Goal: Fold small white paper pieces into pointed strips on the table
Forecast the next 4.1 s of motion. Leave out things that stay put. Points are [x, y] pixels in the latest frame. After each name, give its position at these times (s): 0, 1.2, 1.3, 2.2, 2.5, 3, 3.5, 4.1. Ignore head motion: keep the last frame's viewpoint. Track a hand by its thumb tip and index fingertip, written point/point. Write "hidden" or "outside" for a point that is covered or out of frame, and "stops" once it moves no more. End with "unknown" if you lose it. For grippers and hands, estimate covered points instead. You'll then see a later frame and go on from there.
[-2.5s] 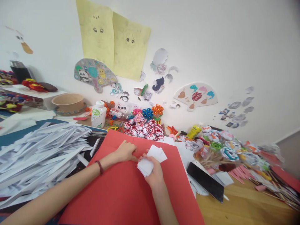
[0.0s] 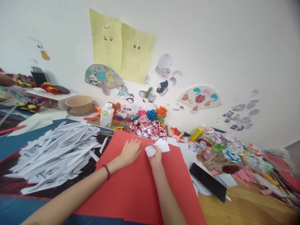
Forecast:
stack of small white paper pieces: [155, 148] [139, 144] [140, 144] [143, 143] [143, 145] [138, 147] stops
small white paper piece: hidden hidden hidden [138, 140] [137, 141] [138, 140] [140, 147] [141, 141]
left hand: [141, 149]/[141, 146] [139, 141]/[137, 143] [139, 141]/[137, 139] [133, 133]/[131, 135] [133, 133]/[132, 138] [133, 132]/[131, 138] [137, 137]/[135, 142] [137, 138]/[137, 139]
right hand: [152, 143]/[155, 139] [144, 141]/[139, 141] [142, 142]/[139, 142] [145, 140]/[143, 137] [143, 143]/[142, 142] [144, 142]/[146, 136] [143, 142]/[138, 142] [140, 145]/[139, 151]

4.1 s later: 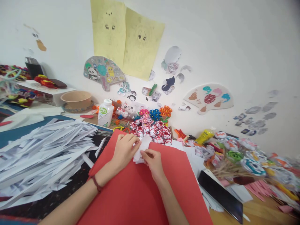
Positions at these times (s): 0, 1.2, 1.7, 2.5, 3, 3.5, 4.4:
small white paper piece: [144, 146] [151, 145] [150, 147] [146, 153] [140, 156] [140, 158] [143, 143]
left hand: [140, 143]/[139, 144] [143, 153]/[150, 149] [147, 149]/[146, 152] [148, 151]/[147, 154] [145, 146]/[145, 147] [144, 145]/[142, 150] [144, 140]/[142, 146]
right hand: [143, 151]/[142, 158] [154, 147]/[148, 154] [150, 148]/[148, 151] [151, 148]/[149, 153] [145, 151]/[145, 160] [144, 151]/[144, 159] [147, 142]/[146, 148]

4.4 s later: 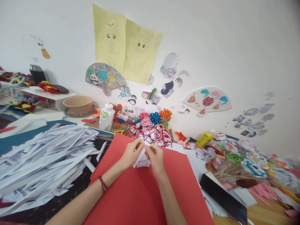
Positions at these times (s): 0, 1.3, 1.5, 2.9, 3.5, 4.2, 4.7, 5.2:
small white paper piece: [144, 146] [148, 146] [147, 147] [146, 153] [146, 156] stops
left hand: [145, 143]/[143, 149] [147, 147]/[147, 147] [149, 151]/[148, 145] [142, 146]/[144, 144] [144, 143]/[144, 144] [144, 146]/[143, 146] [144, 145]/[142, 149] [145, 145]/[142, 150]

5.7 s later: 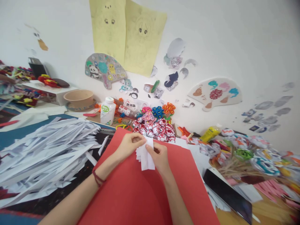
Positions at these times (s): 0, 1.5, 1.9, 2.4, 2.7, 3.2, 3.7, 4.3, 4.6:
small white paper piece: [147, 156] [147, 157] [147, 157] [148, 156] [157, 152] [148, 143] [154, 139] [154, 137] [153, 137]
left hand: [146, 141]/[146, 142] [145, 141]/[145, 143] [143, 141]/[144, 144] [142, 143]/[143, 147] [143, 142]/[143, 146] [143, 137]/[142, 139] [147, 143]/[145, 146] [147, 142]/[144, 149] [148, 145]/[145, 150]
right hand: [147, 146]/[147, 152] [146, 147]/[142, 150] [146, 147]/[143, 150] [147, 146]/[145, 149] [156, 143]/[155, 148] [150, 146]/[148, 145] [156, 141]/[155, 146] [153, 143]/[153, 150] [153, 144]/[152, 150]

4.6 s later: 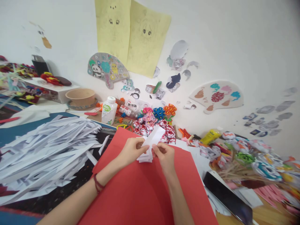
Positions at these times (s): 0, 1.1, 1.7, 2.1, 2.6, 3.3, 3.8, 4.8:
small white paper piece: [154, 138] [154, 137] [155, 136] [155, 136] [155, 137] [157, 138] [158, 139] [149, 155]
left hand: [149, 146]/[146, 151] [147, 150]/[148, 150] [148, 143]/[147, 139] [149, 143]/[144, 147] [149, 145]/[145, 149] [151, 147]/[147, 152] [148, 145]/[145, 153] [147, 145]/[147, 147]
right hand: [154, 145]/[153, 151] [157, 144]/[154, 149] [153, 145]/[151, 145] [152, 146]/[150, 146] [151, 147]/[149, 147] [153, 146]/[152, 145] [152, 146]/[151, 148] [148, 147]/[147, 153]

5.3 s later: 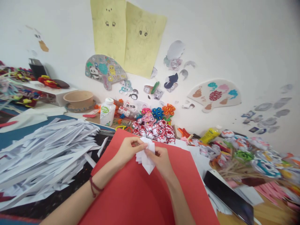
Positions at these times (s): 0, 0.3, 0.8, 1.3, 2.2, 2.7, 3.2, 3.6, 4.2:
small white paper piece: [149, 158] [148, 158] [149, 159] [149, 161] [151, 164] [149, 137] [151, 141] [148, 141] [149, 137]
left hand: [147, 144]/[144, 149] [147, 144]/[144, 149] [147, 143]/[143, 149] [145, 145]/[142, 151] [148, 150]/[142, 155] [145, 140]/[143, 144] [147, 149]/[149, 141] [147, 152]/[148, 152] [147, 144]/[144, 143]
right hand: [147, 150]/[143, 153] [147, 150]/[143, 153] [147, 149]/[143, 153] [146, 153]/[144, 159] [147, 155]/[146, 162] [151, 147]/[150, 144] [155, 145]/[154, 152] [154, 146]/[152, 152] [153, 146]/[151, 147]

